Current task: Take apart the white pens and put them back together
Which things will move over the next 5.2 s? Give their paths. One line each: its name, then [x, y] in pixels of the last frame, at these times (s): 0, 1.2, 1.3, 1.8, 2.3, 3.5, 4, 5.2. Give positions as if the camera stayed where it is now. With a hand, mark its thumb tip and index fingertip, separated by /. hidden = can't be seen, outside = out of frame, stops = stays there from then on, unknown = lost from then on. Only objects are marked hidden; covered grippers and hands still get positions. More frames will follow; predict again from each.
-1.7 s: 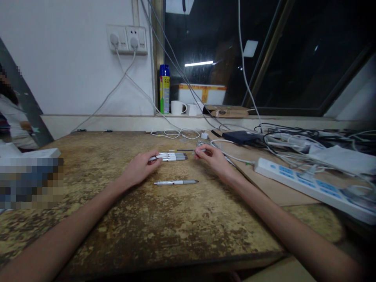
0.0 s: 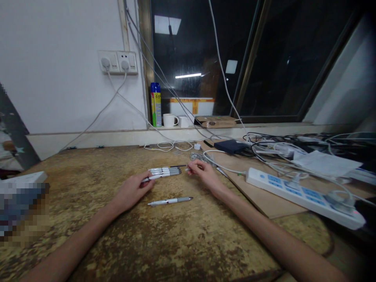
white pen: [152, 178] [152, 179] [153, 179] [152, 179] [155, 181] [155, 180] [156, 180] [161, 182]
thin ink refill: [179, 166] [180, 170] [180, 170] [179, 173] [171, 177] stops
gray pen grip section: [190, 169] [190, 177] [190, 176] [189, 177] hidden [187, 171] [188, 171] [182, 176]
left hand: [155, 182]/[154, 185] [156, 182]/[155, 187] [156, 183]/[155, 187] [157, 182]/[155, 187] [159, 184]/[159, 188] [160, 182]/[162, 181] [160, 183]/[163, 180] [163, 186]/[167, 185]
right hand: [189, 164]/[189, 170] [191, 164]/[192, 176] [191, 164]/[193, 176] [190, 165]/[192, 178] [180, 175]/[181, 180] [184, 171]/[183, 170] [184, 171]/[183, 170] [178, 179]/[177, 177]

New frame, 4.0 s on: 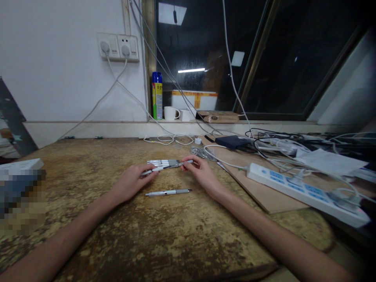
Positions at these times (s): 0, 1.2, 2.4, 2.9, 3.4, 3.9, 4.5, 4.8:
white pen: [154, 170] [159, 172] [164, 177] stops
gray pen grip section: [187, 162] [181, 167] [178, 175] [176, 174] hidden hidden hidden hidden
left hand: [158, 173]/[161, 171] [161, 176]/[165, 176] [166, 181]/[169, 180] [165, 181]/[169, 178] [164, 180]/[169, 178] [165, 181]/[168, 178] [165, 180]/[170, 176] [165, 181]/[171, 174]
right hand: [183, 162]/[183, 162] [177, 170]/[176, 168] [176, 170]/[173, 172] [176, 172]/[172, 171] [175, 172]/[172, 171] [176, 171]/[172, 171] [174, 172]/[171, 170] [175, 172]/[171, 173]

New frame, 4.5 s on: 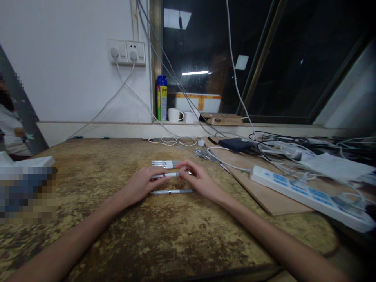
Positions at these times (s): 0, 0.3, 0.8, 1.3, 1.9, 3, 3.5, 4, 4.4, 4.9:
white pen: [169, 175] [169, 176] [168, 172] [167, 169] [189, 156] [193, 156] [194, 154] [193, 155] [196, 153] [187, 163]
gray pen grip section: hidden hidden [182, 176] [170, 185] [184, 167] [186, 167] [186, 165] [184, 166] [187, 163] [193, 173]
left hand: [170, 179]/[174, 176] [170, 180]/[176, 173] [168, 176]/[166, 174] [168, 167]/[171, 168] [158, 159]/[164, 164] [157, 167]/[158, 174] [158, 168]/[159, 175] [159, 168]/[159, 176] [159, 169]/[160, 176] [164, 176]/[162, 177]
right hand: [179, 172]/[175, 169] [179, 171]/[175, 173] [182, 169]/[177, 170] [173, 163]/[170, 162] [194, 132]/[192, 138] [205, 135]/[200, 140] [206, 135]/[200, 139] [204, 136]/[199, 137] [209, 134]/[203, 138] [178, 155]/[176, 154]

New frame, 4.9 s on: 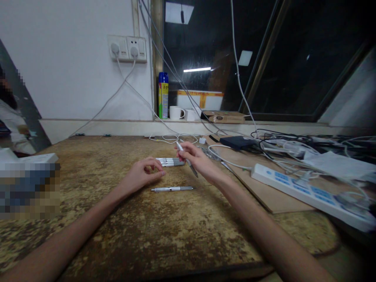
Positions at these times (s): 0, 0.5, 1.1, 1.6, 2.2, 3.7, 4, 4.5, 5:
white pen: [187, 160] [170, 167] [170, 184] stops
white pen: [169, 164] [169, 164] [169, 164] [169, 164] [169, 164] [166, 171] [165, 173] [165, 171] [165, 168]
gray pen grip section: [194, 171] hidden hidden [187, 185] stops
left hand: [165, 173]/[163, 174] [163, 165]/[164, 166] [161, 185]/[161, 186] [160, 177]/[161, 182] [149, 170]/[153, 166] [159, 170]/[163, 172] [158, 172]/[159, 178] [158, 170]/[159, 175] [157, 168]/[154, 179]
right hand: [178, 152]/[176, 151] [172, 165]/[171, 168] [181, 183]/[182, 187] [183, 178]/[183, 183] [189, 168]/[186, 164] [174, 173]/[176, 181] [173, 174]/[173, 177] [173, 171]/[172, 174] [173, 172]/[172, 167]

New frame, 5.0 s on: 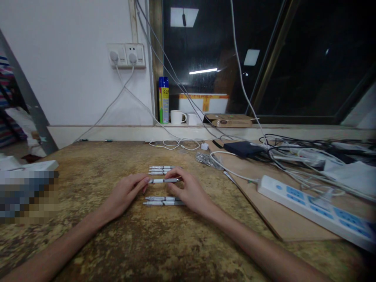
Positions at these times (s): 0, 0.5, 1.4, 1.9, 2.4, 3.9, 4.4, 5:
white pen: [159, 181] [160, 184] [159, 181] [150, 177] [150, 178] [150, 173] [150, 174] [145, 173]
thin ink refill: hidden hidden [171, 179] [170, 173] [169, 174] [171, 170] [172, 172] [170, 168]
gray pen grip section: [171, 180] [174, 179] [180, 177] [187, 172] [185, 173] [195, 168] [188, 176] [193, 168]
left hand: [150, 181]/[147, 192] [152, 183]/[148, 196] [154, 179]/[150, 193] [155, 179]/[159, 175] [155, 180]/[160, 176] [152, 176]/[156, 172] [153, 178]/[156, 173] [149, 176]/[151, 172]
right hand: [167, 185]/[166, 179] [170, 179]/[167, 181] [174, 183]/[173, 176] [183, 173]/[180, 170] [179, 177]/[177, 172] [194, 166]/[193, 165] [184, 169]/[182, 177] [185, 171]/[185, 169]

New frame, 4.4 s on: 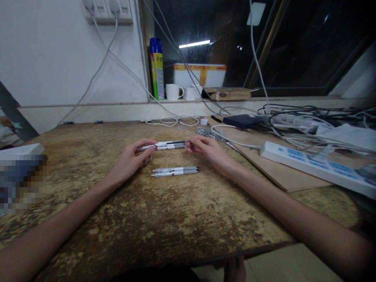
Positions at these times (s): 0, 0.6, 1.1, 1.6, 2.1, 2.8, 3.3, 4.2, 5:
gray pen grip section: [193, 146] [198, 138] [195, 139] [197, 139] [196, 144] [196, 145] [196, 145] [200, 139] [198, 140]
right hand: [190, 138]/[187, 147] [190, 140]/[189, 139] [189, 143]/[187, 141] [190, 141]/[189, 140] [194, 135]/[191, 144] [195, 132]/[192, 144] [196, 133]/[192, 144] [193, 139]/[191, 141] [195, 135]/[191, 141]

